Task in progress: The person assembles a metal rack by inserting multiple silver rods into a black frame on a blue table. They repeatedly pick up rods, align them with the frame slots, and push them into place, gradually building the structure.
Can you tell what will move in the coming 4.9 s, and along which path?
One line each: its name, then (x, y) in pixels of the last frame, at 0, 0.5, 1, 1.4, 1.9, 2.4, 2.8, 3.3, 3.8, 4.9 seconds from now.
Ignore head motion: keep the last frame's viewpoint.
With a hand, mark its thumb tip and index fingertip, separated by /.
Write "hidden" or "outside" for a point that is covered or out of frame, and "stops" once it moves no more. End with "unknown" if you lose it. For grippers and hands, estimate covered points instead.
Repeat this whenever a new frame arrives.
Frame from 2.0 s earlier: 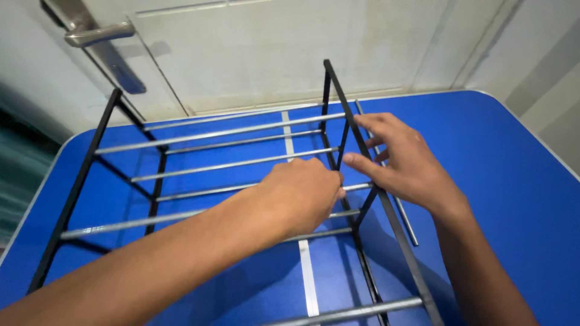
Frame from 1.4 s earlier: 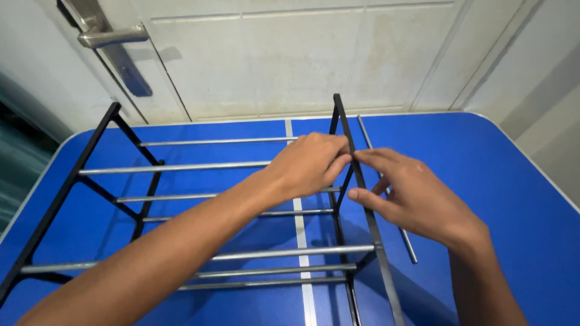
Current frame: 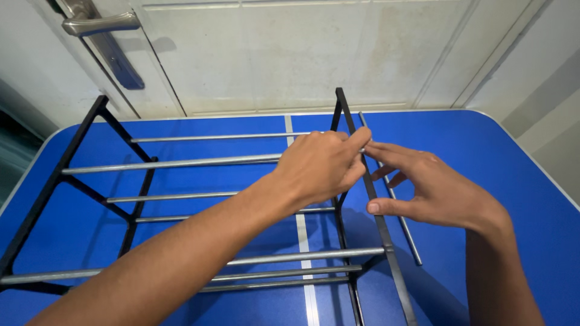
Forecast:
black-framed metal rack: (208, 222) (215, 218) (238, 232) (238, 232) (230, 210) (229, 209) (232, 213) (236, 214) (238, 214) (243, 223)
silver metal rod: (215, 161) (222, 153) (225, 155) (218, 152) (207, 156) (204, 155) (203, 162) (203, 163) (204, 162) (249, 115)
left hand: (355, 161)/(352, 147) (358, 154)/(356, 136) (317, 143)/(307, 110) (74, 180)/(70, 154) (63, 195)/(72, 158) (65, 196)/(72, 163) (63, 195)/(72, 162) (62, 196)/(71, 163) (62, 197)/(70, 162) (69, 183)/(67, 137)
right hand: (366, 213)/(360, 141) (379, 191)/(369, 143) (361, 180)/(368, 136) (232, 197)/(195, 165) (170, 173)/(136, 159) (171, 168)/(159, 154) (162, 172)/(162, 160) (162, 172)/(169, 162) (166, 173)/(173, 162) (223, 133)/(183, 115)

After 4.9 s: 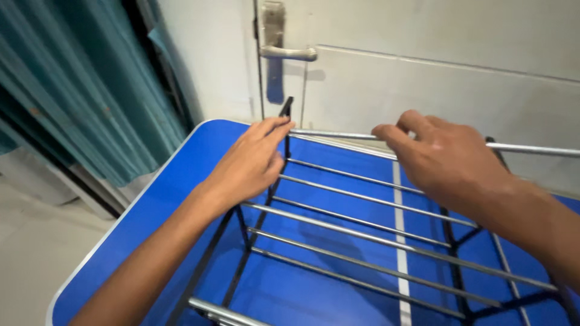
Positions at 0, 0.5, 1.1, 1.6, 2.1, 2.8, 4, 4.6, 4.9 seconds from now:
black-framed metal rack: (367, 235) (373, 231) (373, 231) (373, 231) (373, 231) (373, 231) (373, 231) (386, 212) (388, 213)
silver metal rod: (444, 143) outside outside (558, 272) (556, 275) (542, 274) (543, 252) stops
silver metal rod: (390, 243) (390, 243) (390, 243) (390, 243) (390, 243) (390, 243) (390, 243) (380, 211) (381, 211)
left hand: (279, 155)/(289, 122) outside outside outside outside outside outside (569, 258)/(549, 246) (572, 261)/(552, 246)
right hand: (413, 152)/(382, 128) outside outside (565, 290)/(569, 283) (562, 288)/(564, 280) (536, 287)/(544, 272) outside outside/(572, 254) outside/(573, 259)

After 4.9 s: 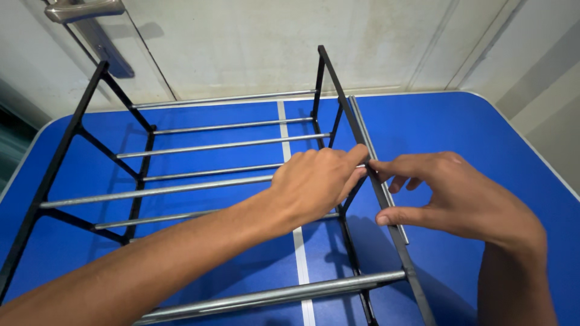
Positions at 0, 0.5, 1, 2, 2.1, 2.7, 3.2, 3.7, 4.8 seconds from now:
black-framed metal rack: (217, 184) (219, 184) (218, 183) (196, 224) (193, 220) (200, 211) (217, 213) (231, 206) (215, 184)
silver metal rod: (203, 187) (203, 187) (202, 185) (228, 185) (219, 187) (174, 202) (174, 209) (168, 196) (466, 146)
left hand: (365, 173)/(353, 164) (361, 176)/(357, 164) (362, 178)/(360, 162) (14, 230)/(13, 196) (30, 244)/(29, 208) (27, 247)/(26, 209) (24, 257)/(22, 218) (12, 256)/(12, 215) (383, 91)/(404, 56)
right hand: (379, 224)/(371, 169) (378, 225)/(372, 170) (372, 225)/(374, 175) (186, 215)/(137, 192) (175, 211)/(127, 200) (132, 222)/(127, 208) (144, 222)/(148, 207) (139, 208)/(148, 198) (467, 163)/(466, 145)

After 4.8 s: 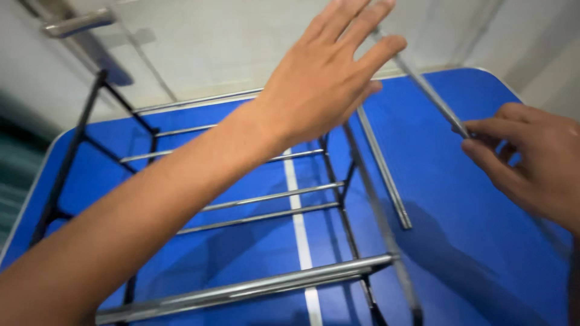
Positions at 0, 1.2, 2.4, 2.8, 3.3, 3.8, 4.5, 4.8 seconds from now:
black-framed metal rack: (222, 190) (222, 190) (222, 190) (222, 190) (219, 188) (221, 180) (218, 175) (211, 174)
silver metal rod: (462, 129) (391, 154) (387, 157) (381, 157) stops
silver metal rod: (236, 290) (236, 290) (236, 290) (236, 290) (203, 277) (211, 234) (218, 224) (209, 221)
left hand: (373, 81)/(390, 45) (372, 144)/(385, 144) (380, 137)/(389, 130) (353, 191)/(347, 172) (323, 269)/(306, 253) (317, 220)/(311, 202) (236, 195)/(197, 231) (228, 189)/(188, 231)
right hand: (466, 146)/(464, 128) (390, 149)/(391, 142) (380, 154)/(387, 142) (385, 139)/(383, 131) (346, 171)/(344, 139) (348, 162)/(344, 121) (351, 155)/(346, 113) (353, 152)/(347, 110)

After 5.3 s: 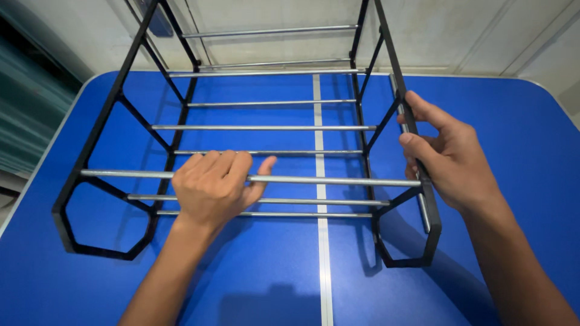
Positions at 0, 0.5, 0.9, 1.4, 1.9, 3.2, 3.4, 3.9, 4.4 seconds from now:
black-framed metal rack: (258, 131) (260, 134) (272, 133) (270, 132) (256, 138) (239, 134) (241, 133) (255, 132) (270, 134)
silver metal rod: (251, 178) (248, 177) (259, 173) (252, 172) (253, 176) (203, 188) (199, 189) (204, 193) (219, 191)
left hand: (271, 153)/(237, 175) (396, 196)/(384, 177) (422, 189)/(413, 176) (419, 189)/(423, 168) (383, 196)/(386, 157) (83, 205)/(62, 179) (82, 206)/(61, 179) (85, 205)/(65, 181) (82, 205)/(67, 181)
right hand: (403, 139)/(407, 94) (415, 146)/(415, 121) (445, 236)/(430, 157) (442, 234)/(421, 150) (430, 226)/(408, 139) (137, 196)/(152, 183) (131, 194)/(149, 183) (136, 197)/(150, 182) (131, 200)/(154, 177)

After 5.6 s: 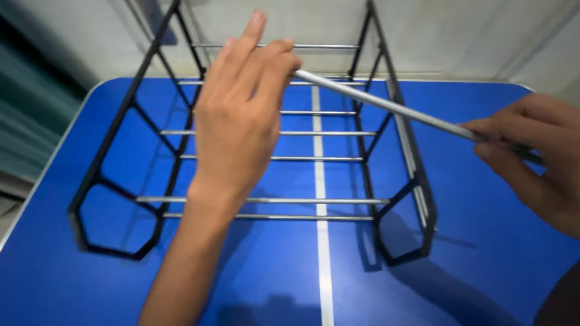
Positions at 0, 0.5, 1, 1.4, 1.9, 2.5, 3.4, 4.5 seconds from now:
silver metal rod: (426, 119) (492, 124) (445, 149) (438, 148) (432, 149) (432, 150) hidden hidden
left hand: (289, 72)/(292, 62) (445, 111)/(438, 90) (440, 109)/(435, 99) (440, 110)/(435, 101) (442, 111)/(437, 102) (434, 105)/(431, 93) (400, 201)/(398, 191) (401, 203)/(398, 189)
right hand: (482, 141)/(468, 121) (493, 137)/(494, 128) (443, 150)/(444, 140) (437, 151)/(440, 143) (435, 140)/(433, 139) (438, 133)/(444, 126) (433, 183)/(439, 147) (414, 199)/(444, 150)

